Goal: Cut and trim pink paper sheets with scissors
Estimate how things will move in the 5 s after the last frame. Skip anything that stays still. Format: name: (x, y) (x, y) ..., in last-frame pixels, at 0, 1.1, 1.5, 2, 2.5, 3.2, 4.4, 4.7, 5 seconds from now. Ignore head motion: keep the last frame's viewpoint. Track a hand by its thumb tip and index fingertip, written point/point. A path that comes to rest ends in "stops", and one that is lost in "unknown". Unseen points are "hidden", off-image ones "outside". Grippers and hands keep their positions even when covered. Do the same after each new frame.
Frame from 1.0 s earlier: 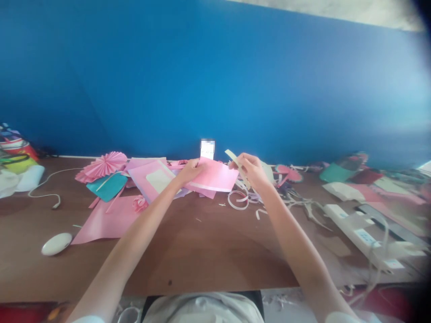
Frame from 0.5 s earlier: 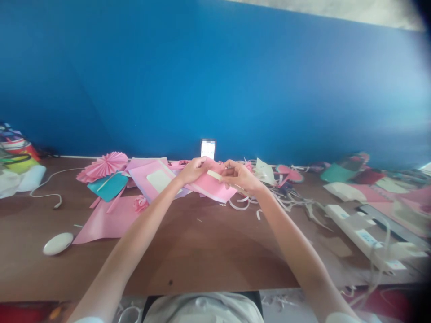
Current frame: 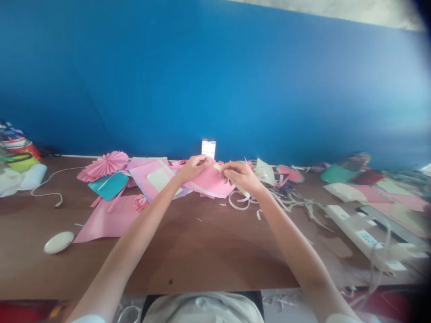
pink paper sheet: (211, 182) (220, 189) (222, 189) (222, 190) (222, 191) (218, 184) stops
cream tape strip: (228, 176) (221, 168) (220, 168) (220, 168) (220, 169) (227, 170) (229, 165) (232, 162) (234, 162)
left hand: (212, 161)/(212, 166) (216, 166)/(217, 171) (217, 167)/(218, 172) (217, 167)/(220, 172) (218, 166)/(217, 174) (212, 161)/(210, 169) (212, 160)/(213, 166) (215, 161)/(215, 159) (218, 164)/(219, 160)
right hand: (225, 172)/(221, 176) (221, 168)/(222, 173) (222, 169)/(222, 174) (223, 169)/(223, 176) (222, 169)/(222, 175) (228, 169)/(227, 168) (232, 162)/(228, 157) (235, 160)/(232, 153) (236, 160)/(234, 153)

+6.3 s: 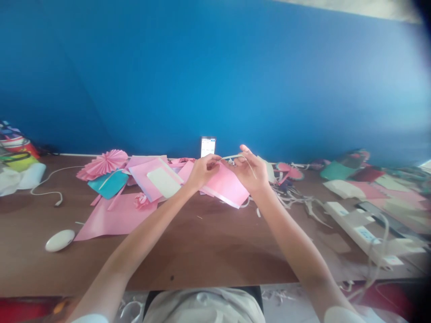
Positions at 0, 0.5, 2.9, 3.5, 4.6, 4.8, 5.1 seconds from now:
cream tape strip: (236, 156) (235, 157) (229, 173) (227, 163) (227, 168) stops
left hand: (219, 166)/(223, 160) (219, 169)/(222, 161) (216, 157)/(219, 163) (223, 165)/(223, 165) stops
right hand: (243, 153)/(245, 147) (243, 153)/(244, 147) (225, 164)/(225, 166) (228, 161)/(228, 166) (226, 164)/(228, 171) stops

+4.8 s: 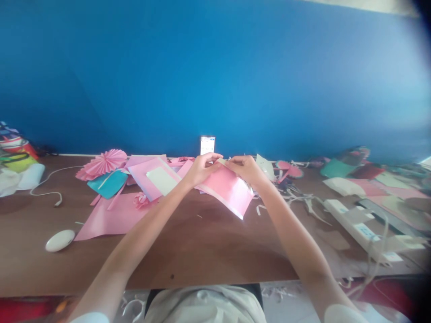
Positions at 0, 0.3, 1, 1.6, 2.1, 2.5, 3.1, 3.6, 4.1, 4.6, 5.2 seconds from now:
pink paper sheet: (226, 188) (227, 189) (227, 189) (222, 184) (222, 184) (219, 183) (221, 185) (217, 179) (218, 188) (220, 192) (218, 196)
cream tape strip: (226, 167) (226, 167) (225, 165) (222, 162) (223, 162) (222, 162) (221, 163) (222, 165) (222, 171) (221, 176) (221, 181)
left hand: (223, 164)/(225, 157) (223, 164)/(225, 158) (219, 160)/(224, 159) (217, 158)/(219, 156) (216, 158)/(220, 157) (215, 157)/(219, 156) (220, 161)/(220, 159) (214, 158)/(214, 156) (222, 175)/(223, 174) (217, 175)/(218, 178) (215, 182)/(212, 183)
right hand: (225, 162)/(227, 169) (225, 162)/(227, 169) (223, 163)/(227, 170) (223, 162)/(229, 170) (225, 162)/(230, 168) (225, 163)/(227, 162) (223, 166)/(226, 171) (226, 168)/(228, 172) (222, 174)/(224, 179) (225, 175)/(227, 181) (231, 183)/(229, 184)

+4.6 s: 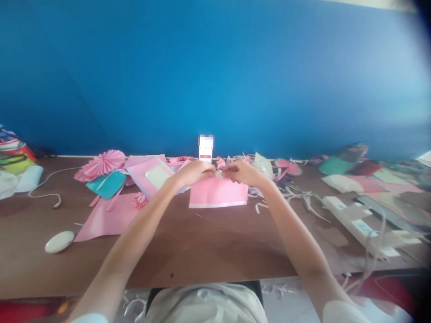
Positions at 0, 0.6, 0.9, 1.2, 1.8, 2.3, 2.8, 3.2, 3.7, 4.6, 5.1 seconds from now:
pink paper sheet: (218, 191) (216, 195) (216, 194) (216, 192) (209, 186) (209, 191) (214, 185) (214, 182) (218, 190) stops
left hand: (215, 174)/(216, 177) (213, 181)/(211, 182) (211, 178)/(211, 181) (217, 183)/(214, 183) (218, 173)/(219, 167) (213, 176)/(223, 167) (217, 179)/(221, 173) (214, 181)/(223, 166) (221, 180)/(227, 153) (223, 178)/(226, 149) (223, 178)/(228, 150)
right hand: (223, 174)/(225, 179) (229, 181)/(227, 182) (228, 181)/(231, 184) (229, 178)/(227, 181) (225, 171)/(223, 174) (223, 172)/(222, 175) (221, 175)/(223, 179) (224, 166)/(225, 169) (226, 163)/(226, 165) (227, 161)/(227, 161) (226, 161)/(230, 161)

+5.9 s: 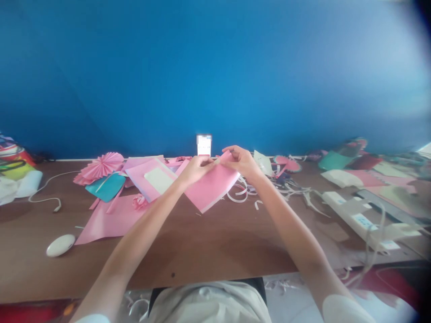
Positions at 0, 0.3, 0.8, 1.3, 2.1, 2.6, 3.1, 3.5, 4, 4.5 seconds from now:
pink paper sheet: (211, 184) (211, 183) (213, 184) (214, 181) (200, 184) (197, 173) (196, 182) (202, 183) (202, 187) (207, 185)
cream tape strip: (215, 162) (215, 164) (214, 167) (212, 164) (203, 167) (194, 156) (199, 165) (206, 167) hidden hidden
black-handled scissors: hidden hidden hidden hidden hidden hidden hidden (232, 161) (223, 160) (220, 161)
left hand: (219, 163)/(219, 167) (219, 164)/(218, 168) (213, 170)/(210, 174) (205, 171)/(206, 171) (204, 168)/(200, 170) (198, 157)/(194, 157) (199, 168)/(200, 164) (205, 170)/(199, 167) (214, 172)/(204, 172) (212, 171)/(207, 173)
right hand: (222, 162)/(223, 152) (223, 161)/(223, 156) (227, 160)/(227, 154) (232, 160)/(230, 154) (227, 161)/(226, 154) (229, 177)/(227, 172) unknown

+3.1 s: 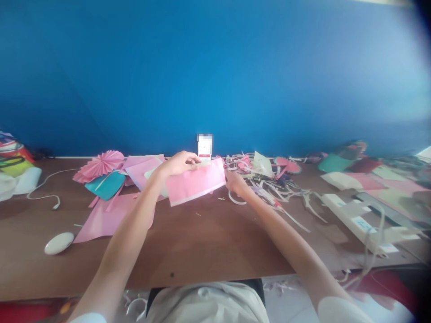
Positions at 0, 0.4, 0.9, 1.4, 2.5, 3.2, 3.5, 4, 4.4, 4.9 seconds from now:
pink paper sheet: (196, 182) (202, 183) (203, 188) (208, 185) (212, 185) (207, 185) (207, 184) (206, 184) (207, 184) (205, 179)
cream tape strip: (200, 165) (206, 167) hidden hidden hidden hidden hidden (213, 171) (212, 171) (207, 164)
black-handled scissors: hidden (233, 161) (224, 161) (221, 161) (224, 165) (226, 171) (227, 169) (227, 170) stops
left hand: (200, 168)/(200, 164) (205, 170)/(199, 167) (215, 172)/(205, 172) (213, 172)/(208, 173) (211, 173)/(212, 175) (206, 171)/(205, 174) (206, 169)/(205, 172) (205, 168)/(202, 171) (205, 168)/(203, 171) (199, 163)/(197, 158)

